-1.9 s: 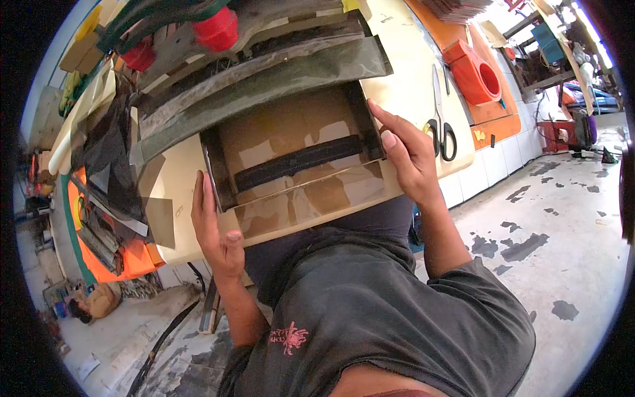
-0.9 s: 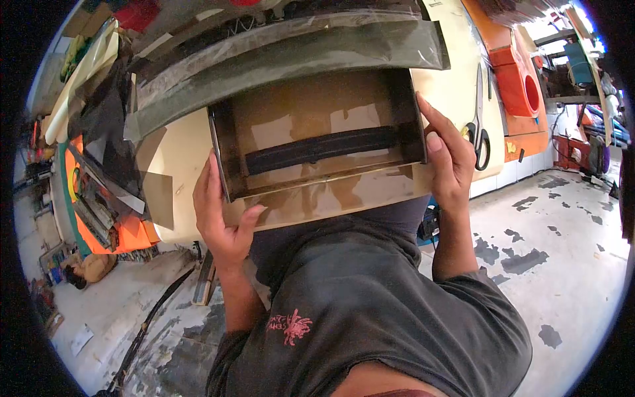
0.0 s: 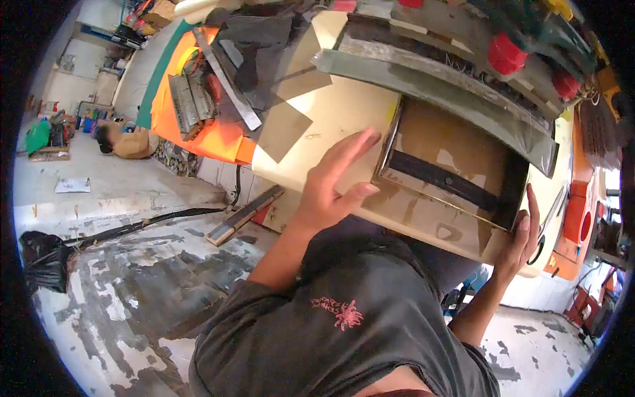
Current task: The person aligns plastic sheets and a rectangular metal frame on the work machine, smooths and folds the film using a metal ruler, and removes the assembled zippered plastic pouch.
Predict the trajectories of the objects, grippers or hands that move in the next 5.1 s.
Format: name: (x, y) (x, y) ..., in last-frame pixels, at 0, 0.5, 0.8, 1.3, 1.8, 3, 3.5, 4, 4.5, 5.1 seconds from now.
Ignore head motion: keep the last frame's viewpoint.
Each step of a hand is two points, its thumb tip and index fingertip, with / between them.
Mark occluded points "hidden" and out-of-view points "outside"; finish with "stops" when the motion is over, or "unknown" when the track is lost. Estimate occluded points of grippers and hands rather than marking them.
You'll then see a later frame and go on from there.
long metal ruler: (224, 79) (222, 76) (232, 89) (167, 111) (84, 160) (114, 149) (111, 144) (129, 206) (118, 220) (344, 228)
left hand: (378, 187)/(367, 130) (250, 112)/(233, 108) (249, 108)/(228, 94) (116, 168)/(127, 129) (52, 286)/(56, 287) (50, 265)/(48, 219) unknown

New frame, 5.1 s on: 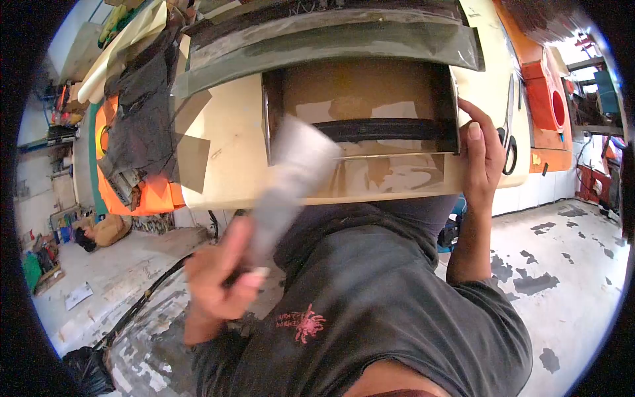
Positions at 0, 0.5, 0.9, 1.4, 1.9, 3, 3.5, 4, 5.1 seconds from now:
long metal ruler: (260, 233) (318, 243) (317, 242) (328, 247) (301, 241) (279, 235) (244, 235) (283, 259) (311, 231)
rectangular metal frame: (361, 107) (361, 107) (361, 107) (361, 107) (361, 107) (359, 106) (339, 114) stops
tinted plastic sheet with black zipper: (364, 129) (364, 129) (364, 129) (364, 129) (362, 129) (359, 131) (337, 143) stops
left hand: (251, 273)/(229, 217) (318, 260)/(323, 222) (318, 257)/(326, 217) (341, 255)/(355, 215) (297, 228)/(318, 206) (282, 223)/(300, 196) (246, 228)/(263, 196) (292, 241)/(308, 220) (303, 229)/(322, 189)
right hand: (476, 124)/(460, 103) (472, 126)/(460, 103) (473, 126)/(461, 105) (478, 145)/(473, 135) (436, 184)/(440, 167) (427, 191)/(426, 176) (390, 213)/(393, 202) (451, 187)/(449, 180) (432, 168)/(431, 148)

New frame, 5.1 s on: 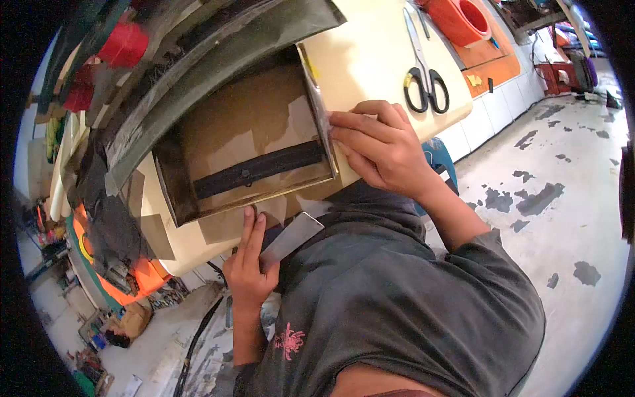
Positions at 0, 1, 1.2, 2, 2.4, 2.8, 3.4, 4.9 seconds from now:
long metal ruler: (270, 256) (219, 278) (223, 273) (265, 271) (254, 269) (232, 271) (219, 262) (228, 265)
left hand: (265, 256)/(259, 216) (223, 252)/(212, 234) (228, 252)/(214, 235) (277, 273)/(263, 250) (261, 274)/(252, 250) (240, 270)/(226, 248) (225, 270)/(209, 247) (239, 270)/(217, 240)
right hand: (349, 149)/(336, 130) (368, 126)/(361, 112) (368, 124)/(361, 111) (363, 114)/(354, 106) (359, 112)/(351, 105) (370, 121)/(359, 109) (341, 204)/(319, 196) (343, 205)/(320, 203)

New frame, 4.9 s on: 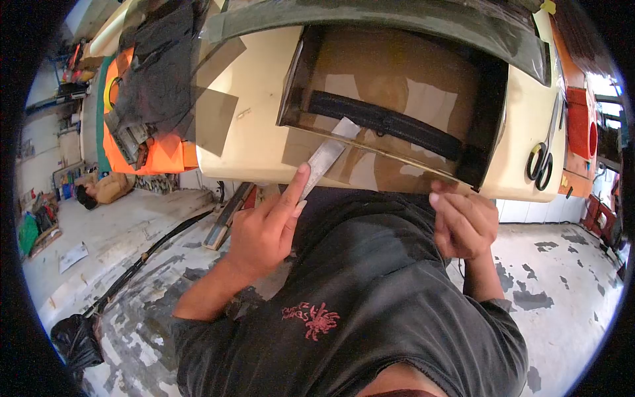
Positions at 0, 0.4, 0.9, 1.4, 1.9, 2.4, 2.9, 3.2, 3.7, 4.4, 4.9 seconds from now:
long metal ruler: (293, 198) (292, 211) (269, 222) (209, 264) (243, 276) (251, 259) (257, 255) (258, 253) (255, 251) (253, 254) (252, 258)
left hand: (297, 209)/(303, 166) (291, 227)/(315, 185) (260, 247)/(274, 212) (284, 255)/(272, 206) (277, 269)/(280, 223) (278, 245)/(281, 211) (285, 232)/(291, 201) (285, 230)/(291, 197) (280, 229)/(290, 195) (280, 224)/(288, 194) (278, 223)/(288, 194)
right hand: (446, 210)/(436, 197) (347, 234)/(323, 214) (311, 223)/(303, 204) (308, 201)/(300, 194) (311, 205)/(295, 186) (312, 201)/(294, 175) (315, 190)/(297, 169) (318, 194)/(299, 165) (319, 192)/(300, 164) (317, 187)/(297, 166) (316, 184)/(299, 165)

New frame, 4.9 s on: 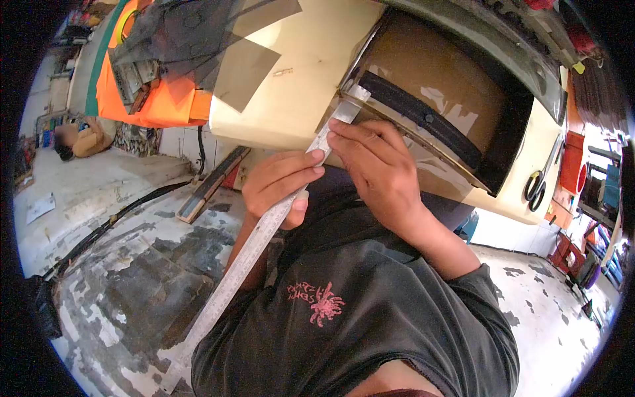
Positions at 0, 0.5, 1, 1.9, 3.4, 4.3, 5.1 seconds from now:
long metal ruler: (263, 231) (268, 226) (267, 225) (262, 231) (256, 241) (255, 240) (242, 238)

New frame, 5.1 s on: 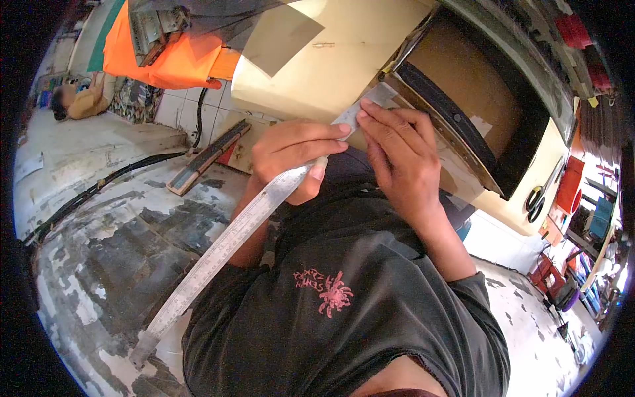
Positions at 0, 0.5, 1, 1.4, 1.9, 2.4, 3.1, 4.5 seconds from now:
long metal ruler: (256, 211) (261, 209) (273, 197) (285, 193) (283, 187) (287, 178) (341, 245) (406, 262)
left hand: (326, 164)/(338, 142) (329, 162)/(341, 142) (328, 162)/(340, 140) (331, 169)/(340, 142) (323, 174)/(332, 144) (310, 186)/(324, 148) (386, 261)/(395, 210) (424, 286)/(437, 220)
right hand: (372, 142)/(363, 114) (375, 139)/(367, 116) (376, 143)/(372, 118) (377, 148)/(376, 117) (376, 156)/(375, 125) (376, 162)/(379, 135) (421, 218)/(430, 199) (458, 222)/(468, 201)

